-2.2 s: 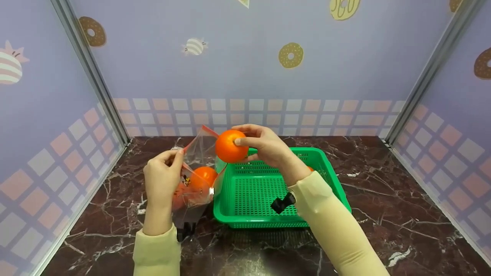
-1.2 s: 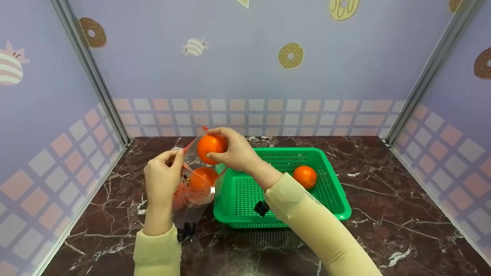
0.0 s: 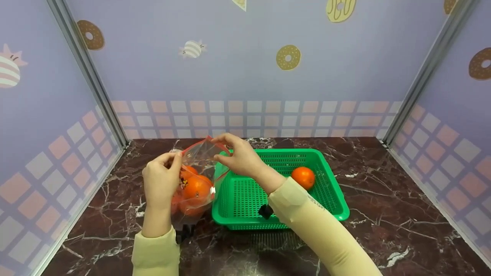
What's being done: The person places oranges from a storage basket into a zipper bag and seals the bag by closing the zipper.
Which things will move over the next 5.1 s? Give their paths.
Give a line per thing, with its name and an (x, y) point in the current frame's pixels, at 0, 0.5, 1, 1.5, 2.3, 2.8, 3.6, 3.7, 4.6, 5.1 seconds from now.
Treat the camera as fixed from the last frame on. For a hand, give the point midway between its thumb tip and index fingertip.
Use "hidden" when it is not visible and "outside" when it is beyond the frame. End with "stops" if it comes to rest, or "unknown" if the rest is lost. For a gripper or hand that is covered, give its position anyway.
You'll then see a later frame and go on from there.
right hand: (210, 147) (218, 144) (226, 143) (235, 143) (253, 152) (267, 155) (285, 166) (285, 167) (293, 174) (295, 176)

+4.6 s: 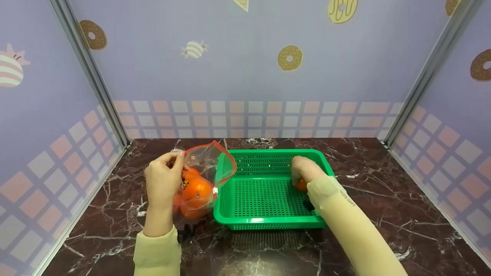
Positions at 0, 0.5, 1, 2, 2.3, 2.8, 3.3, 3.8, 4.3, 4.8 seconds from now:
orange: (302, 182) (302, 182) (299, 178) (284, 170) (279, 166) (272, 160) (264, 155) (254, 152) (237, 157) (227, 158)
right hand: (294, 175) (296, 176) (291, 174) (274, 161) (271, 158) (266, 150) (261, 143) (255, 141) (239, 146) (228, 148)

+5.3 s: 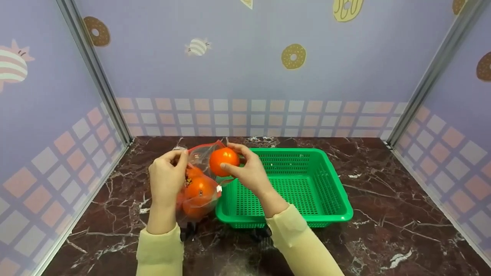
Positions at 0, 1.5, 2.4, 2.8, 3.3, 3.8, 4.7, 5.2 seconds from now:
clear zipper bag with red seal: (203, 179) (194, 181) (192, 179) (191, 183) (185, 188) (178, 187) (174, 184) (173, 181)
orange: (224, 162) (203, 173) (197, 177) (189, 178) (185, 179) (185, 179) (184, 176) (183, 175)
left hand: (185, 149) (168, 146) (183, 157) (180, 176) (166, 162) (144, 153) (116, 155) (134, 139)
right hand: (221, 151) (219, 151) (197, 140) (189, 144) (186, 158) (202, 149) (211, 145) (180, 140)

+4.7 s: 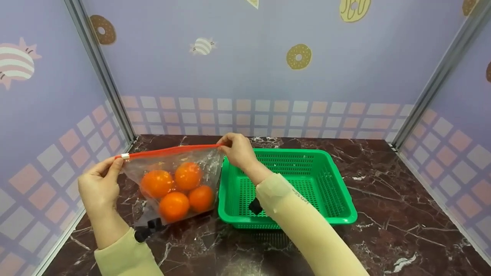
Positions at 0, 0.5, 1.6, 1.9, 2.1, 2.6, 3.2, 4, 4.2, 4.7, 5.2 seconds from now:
orange: (187, 176) (186, 175) (189, 177) (187, 178) (187, 178) (184, 178) (182, 179) (178, 180) stops
left hand: (120, 153) (138, 137) (154, 137) (145, 136) (143, 137) (137, 138) (133, 138) (125, 140) (127, 139) (133, 138) (152, 141)
right hand: (215, 144) (184, 139) (161, 142) (173, 144) (178, 144) (192, 144) (204, 145) (217, 147) (217, 148) (208, 146) (177, 172)

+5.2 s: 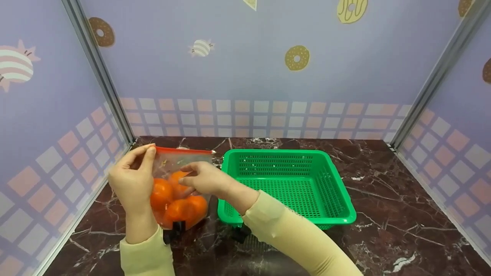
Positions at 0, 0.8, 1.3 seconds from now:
clear zipper bag with red seal: (180, 188) (164, 187) (175, 189)
orange: (180, 184) (153, 178) hidden
left hand: (151, 142) (201, 150) (176, 173)
right hand: (176, 173) (181, 168) (196, 163)

